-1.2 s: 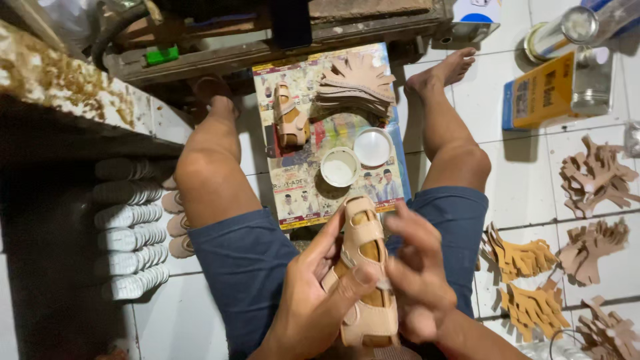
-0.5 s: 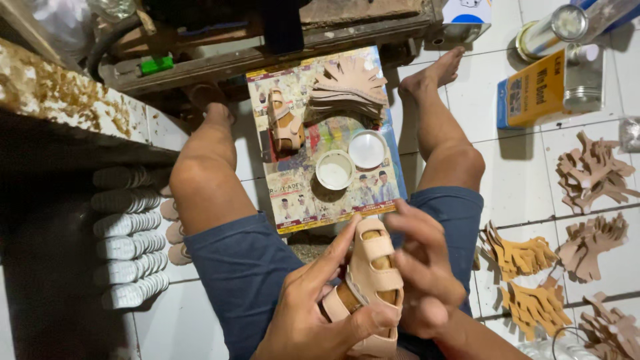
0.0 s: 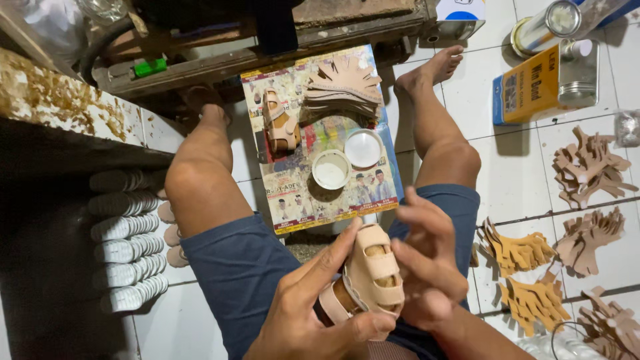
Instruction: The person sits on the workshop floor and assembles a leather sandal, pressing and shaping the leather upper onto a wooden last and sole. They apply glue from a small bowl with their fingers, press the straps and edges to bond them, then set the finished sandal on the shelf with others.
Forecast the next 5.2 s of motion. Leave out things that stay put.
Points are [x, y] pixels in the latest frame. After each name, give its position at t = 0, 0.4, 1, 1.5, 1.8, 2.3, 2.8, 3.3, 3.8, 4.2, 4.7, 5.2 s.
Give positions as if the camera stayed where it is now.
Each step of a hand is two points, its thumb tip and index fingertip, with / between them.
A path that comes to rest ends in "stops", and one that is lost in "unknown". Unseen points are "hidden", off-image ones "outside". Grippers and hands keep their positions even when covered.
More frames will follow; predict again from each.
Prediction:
beige leather sandal on a wooden last: [368, 278] [370, 278] [377, 287] [375, 289] [374, 291] [361, 286] [362, 282] [355, 283] [345, 284] [282, 255] [326, 251] [342, 251]
left hand: [384, 326]/[357, 228] [382, 331]/[361, 238] [369, 320]/[375, 265] [367, 320]/[373, 265] [368, 318]/[375, 272] [388, 327]/[395, 315] [377, 321]/[385, 306] [372, 320]/[386, 311] [350, 309]/[369, 300] [220, 231]/[289, 209] [280, 214]/[339, 211] [305, 210]/[345, 218]
right hand: [441, 306]/[394, 255] [465, 321]/[405, 272] [449, 325]/[402, 275] [466, 337]/[407, 284] [464, 347]/[407, 294] [458, 342]/[396, 296] [455, 323]/[403, 282] [452, 337]/[392, 294] [447, 323]/[383, 289] [338, 201]/[340, 174] [401, 214]/[362, 218] [370, 319]/[341, 239]

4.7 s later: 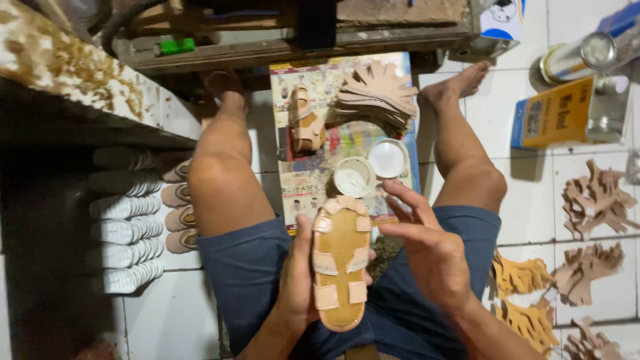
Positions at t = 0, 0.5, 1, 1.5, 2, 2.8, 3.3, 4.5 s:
beige leather sandal on a wooden last: [341, 263] [357, 265] [346, 260] [333, 261] [325, 272] [304, 234] [277, 226] [314, 195]
left hand: [298, 219]/[358, 223] [324, 218]/[362, 230] [318, 214]/[358, 225] [287, 217]/[346, 214] [280, 226]/[343, 226] [239, 237]/[296, 197] [195, 268]/[247, 196] [231, 215]/[248, 193]
right hand: [427, 237]/[382, 234] [384, 341]/[358, 253] [375, 347]/[349, 251] [434, 311]/[406, 244] [384, 343]/[347, 266] [328, 296]/[381, 201] [318, 277]/[351, 169] [324, 228]/[329, 182]

